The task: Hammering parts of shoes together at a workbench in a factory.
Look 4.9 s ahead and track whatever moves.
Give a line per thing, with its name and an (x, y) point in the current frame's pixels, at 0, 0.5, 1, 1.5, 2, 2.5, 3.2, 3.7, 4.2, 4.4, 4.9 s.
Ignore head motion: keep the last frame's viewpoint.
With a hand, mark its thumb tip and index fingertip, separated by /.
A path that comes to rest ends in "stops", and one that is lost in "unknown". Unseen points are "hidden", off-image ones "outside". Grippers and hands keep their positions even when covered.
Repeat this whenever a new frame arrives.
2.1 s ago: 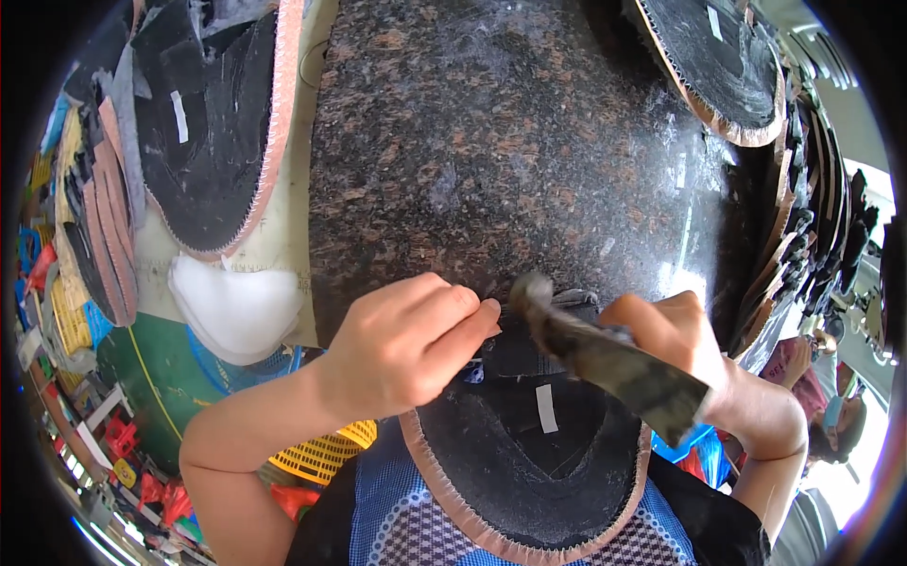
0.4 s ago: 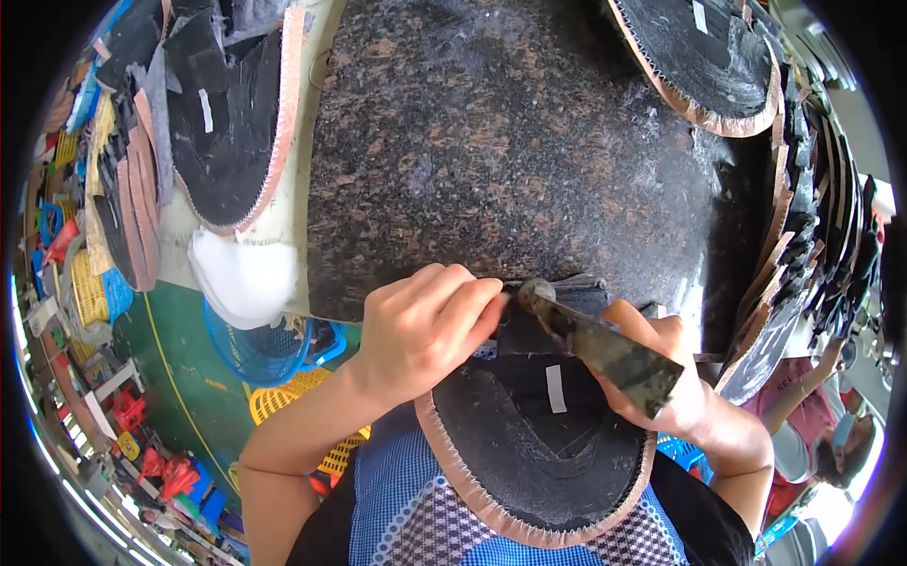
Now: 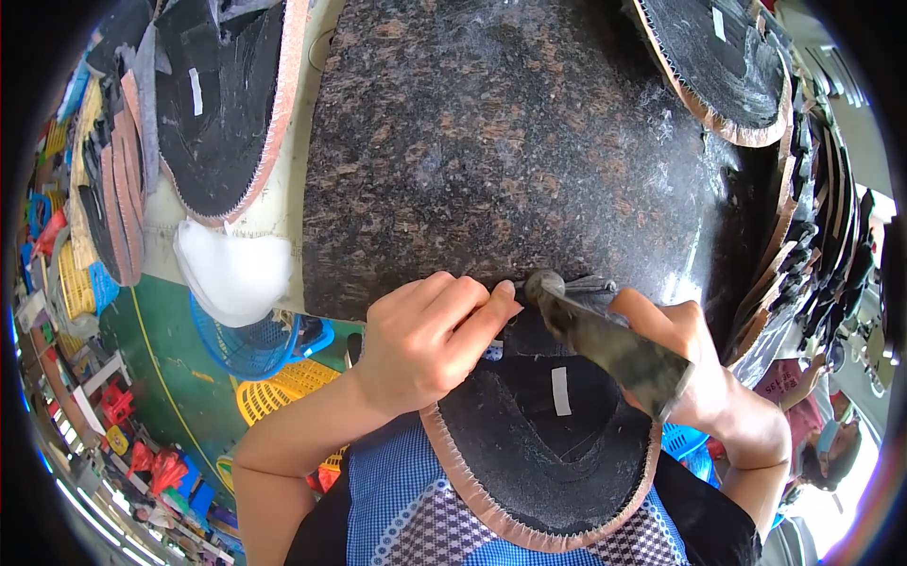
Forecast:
metal cobbler's hammer: (604, 341) (607, 338) (586, 367) (742, 253) (721, 279) (743, 283) hidden outside (690, 323) (711, 331) (682, 363)
black shoe upper with pink trim: (547, 432) (546, 430) (542, 435) (563, 427) (746, 76) (835, 143) stops
black shoe upper with pink trim: (220, 113) (220, 113) (220, 113) (220, 113) (220, 113) (220, 113) (255, 83) (549, 323) (522, 392) (537, 396) (505, 415)
left hand: (494, 310)/(509, 292) (489, 308)/(501, 285) (496, 318)/(501, 313) (527, 350)/(529, 313) outside outside unknown
right hand: (611, 359)/(619, 332) (601, 345)/(619, 328) (590, 356)/(609, 336) (719, 274)/(705, 303) (701, 298)/(685, 309) (722, 312)/(712, 304) outside outside (628, 399)/(630, 341) (665, 399)/(650, 345) (601, 417)/(645, 351)

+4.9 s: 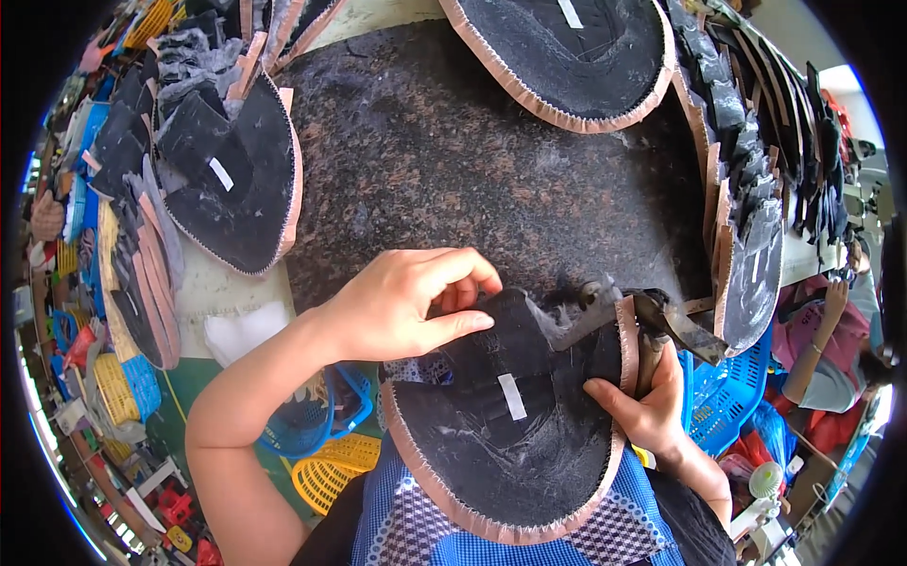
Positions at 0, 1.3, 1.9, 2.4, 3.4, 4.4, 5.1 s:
metal cobbler's hammer: (655, 314) (551, 305) (582, 293) (580, 361) (591, 335) (572, 342) (587, 307)
black shoe upper with pink trim: (513, 422) (490, 470) (494, 459) (495, 426) (504, 434) stops
left hand: (484, 320)/(483, 291) (480, 413)/(493, 403) (509, 334)/(510, 319) (497, 283)/(497, 272) (477, 311)/(488, 294) (468, 309)/(476, 289) (452, 333)/(469, 316)
right hand: (587, 392)/(616, 317) (530, 376)/(532, 327) (537, 352)/(541, 329) (576, 394)/(576, 347) (575, 335)/(588, 316) (571, 342)/(582, 318) (568, 316)/(589, 288)

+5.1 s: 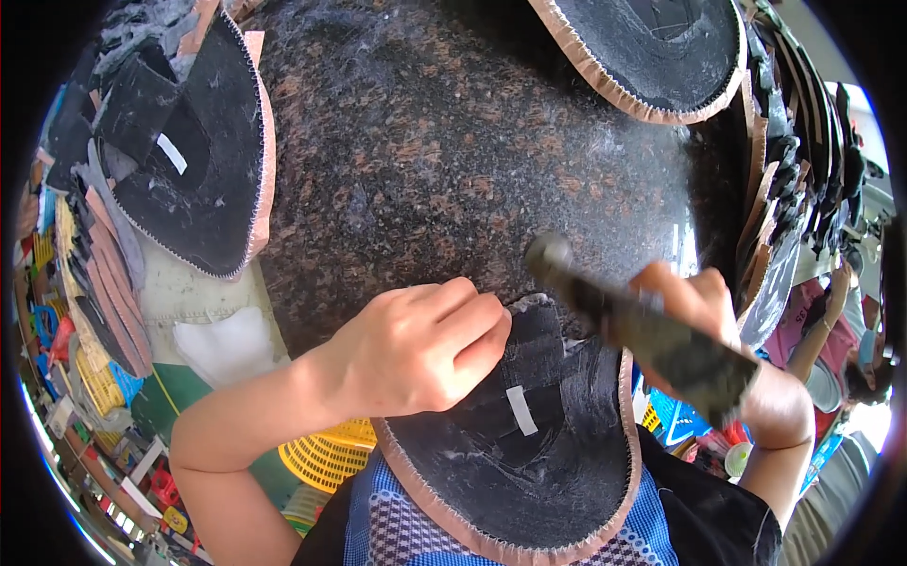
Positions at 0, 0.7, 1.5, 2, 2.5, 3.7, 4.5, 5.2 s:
metal cobbler's hammer: (635, 325) (575, 347) (541, 381) (536, 377) (519, 400) (790, 208) (538, 133) hidden
black shoe upper with pink trim: (522, 443) (513, 442) (519, 448) (524, 448) (520, 461) (680, 52) (666, 41) (666, 41)
black shoe upper with pink trim: (190, 170) (190, 170) (190, 170) (190, 170) (190, 170) (190, 170) (190, 170) (69, 164)
left hand: (474, 343)/(498, 325) (439, 344)/(446, 323) (432, 341)/(426, 322) (431, 357)/(435, 338) (449, 360)/(446, 352) unknown
right hand: (611, 332)/(640, 306) (572, 350)/(586, 326) (548, 368)/(554, 345) (546, 367)/(549, 346) (543, 385)/(551, 370) (789, 250)/(763, 275) (510, 227)/(531, 234) outside

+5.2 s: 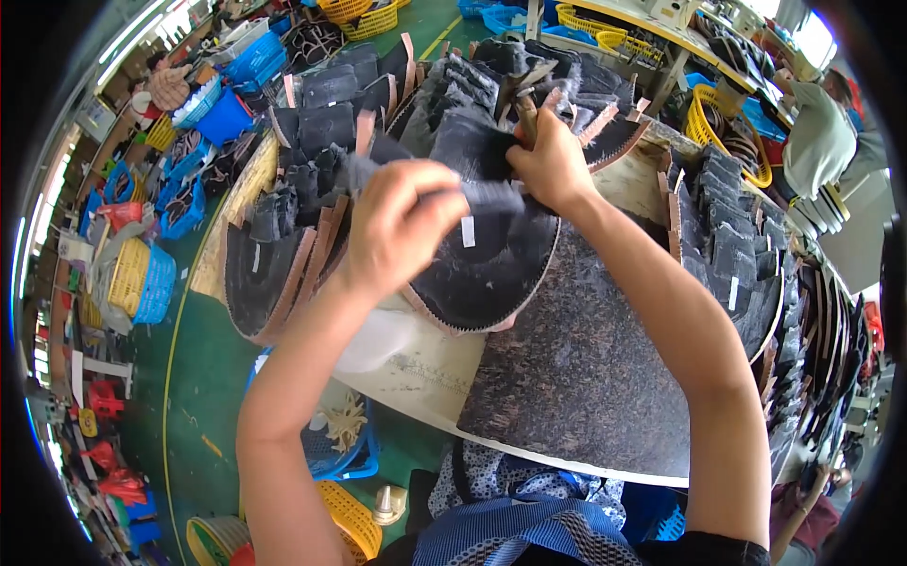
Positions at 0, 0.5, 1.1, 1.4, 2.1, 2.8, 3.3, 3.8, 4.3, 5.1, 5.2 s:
metal cobbler's hammer: (522, 93) (589, 122) (695, 447) (680, 469) (648, 475) (637, 484) (632, 485) (643, 468) (622, 476) (625, 469) (612, 472)
black shoe upper with pink trim: (390, 163) (611, 446) (585, 530) (565, 530) (574, 517) stops
left hand: (454, 210)/(455, 202) (534, 394)/(533, 357) (610, 449)/(626, 438) (618, 442)/(616, 436) (587, 435)/(600, 428) (584, 442)/(602, 432) (575, 447)/(593, 436) (583, 434)/(603, 426) (564, 434)/(582, 425) (549, 442)/(560, 426) (550, 439)/(560, 423)
right hand: (514, 150)/(526, 134) (556, 164)/(567, 164) (653, 501)/(656, 466) (628, 515)/(655, 470) (643, 486)/(654, 472) (638, 480)/(649, 471) (640, 477)/(655, 466) (641, 479)/(658, 461) (633, 473)/(650, 456) (619, 468)/(630, 454) (618, 468)/(628, 455)

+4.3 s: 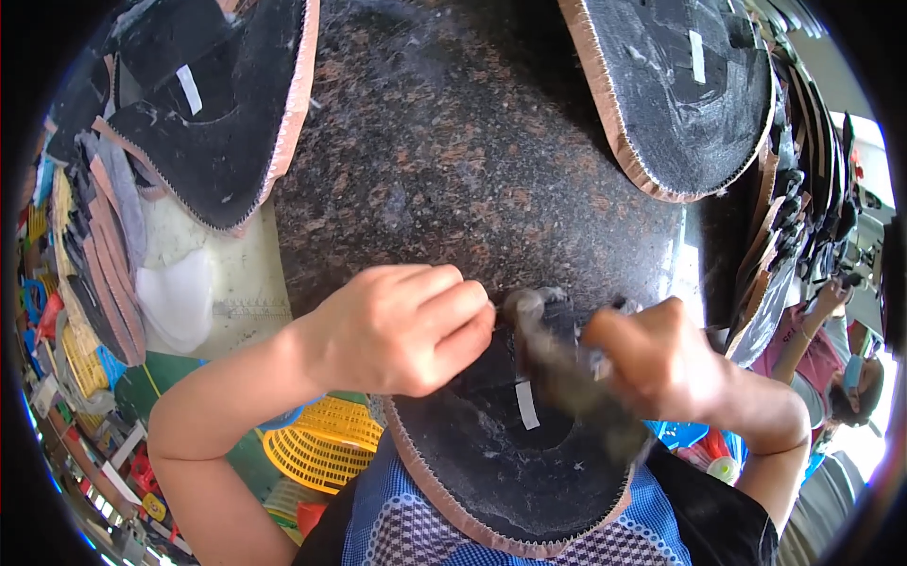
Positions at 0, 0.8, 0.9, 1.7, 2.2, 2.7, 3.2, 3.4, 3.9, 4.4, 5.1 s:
metal cobbler's hammer: (571, 379) (573, 373) (553, 378) (561, 362) (570, 344) (546, 373) (859, 329) (785, 219) outside outside hidden
black shoe upper with pink trim: (519, 439) (535, 441) (535, 443) (540, 440) (551, 432) (541, 428) (689, 152) (676, 136) stops
black shoe upper with pink trim: (207, 116) (207, 116) (207, 116) (207, 116) (207, 116) (207, 116) (207, 116) (207, 116) (197, 122) (58, 173) outside
left hand: (462, 327)/(483, 311) (448, 339)/(447, 322) (448, 335)/(444, 318) (453, 333)/(449, 325) (463, 348)/(459, 328) (461, 347)/(451, 328) (685, 44)/outside (651, 25)/outside (149, 56)/(140, 42) (76, 307)/(68, 310) unknown
right hand: (589, 369)/(610, 343) (563, 369)/(574, 348) (562, 369)/(573, 349) (566, 359)/(565, 335) (561, 354)/(569, 330) (561, 366)/(572, 348) (839, 335)/(815, 329) (766, 248)/(751, 254) outside (187, 10)/outside unknown

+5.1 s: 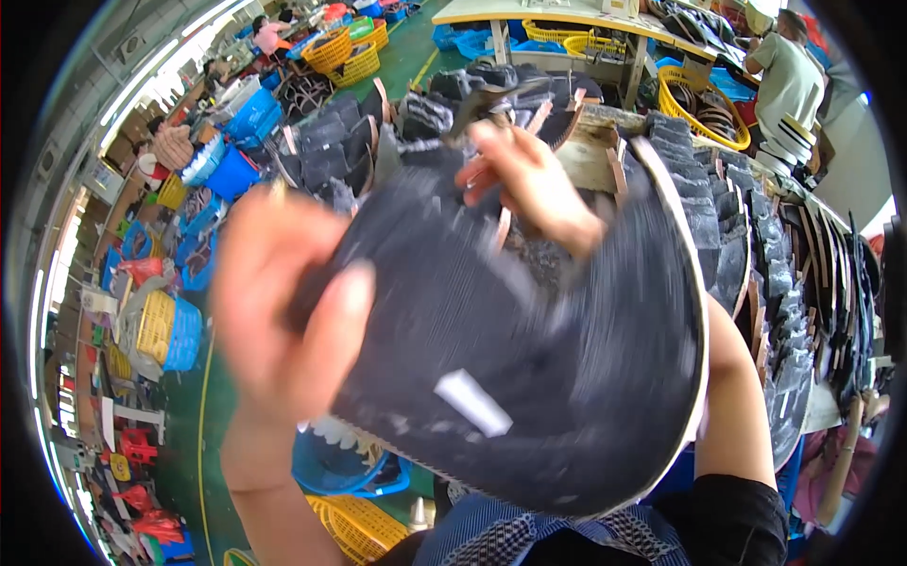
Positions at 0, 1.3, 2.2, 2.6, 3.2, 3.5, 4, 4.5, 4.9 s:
metal cobbler's hammer: (489, 106) (640, 424) (632, 423) (631, 417) (665, 380) (660, 378) (638, 382) (612, 410) (608, 390)
black shoe upper with pink trim: (517, 382) (562, 480) (563, 481) (564, 485) (568, 478) (568, 472) (568, 474) (569, 478) (573, 479)
left hand: (366, 280)/(346, 236) (576, 382)/(587, 369) (565, 385)/(576, 371) (560, 399)/(577, 380) (562, 384)/(580, 372) (556, 379)/(574, 369) (544, 383)/(557, 373) (537, 390)/(545, 371) (535, 391)/(541, 371)
right hand: (483, 134)/(476, 164) (637, 446)/(637, 424) (627, 419)/(639, 407) (627, 416)/(638, 404) (641, 413)/(652, 388) (637, 408)/(648, 384) (621, 401)/(633, 380) (611, 406)/(616, 389) (598, 404)/(611, 387)

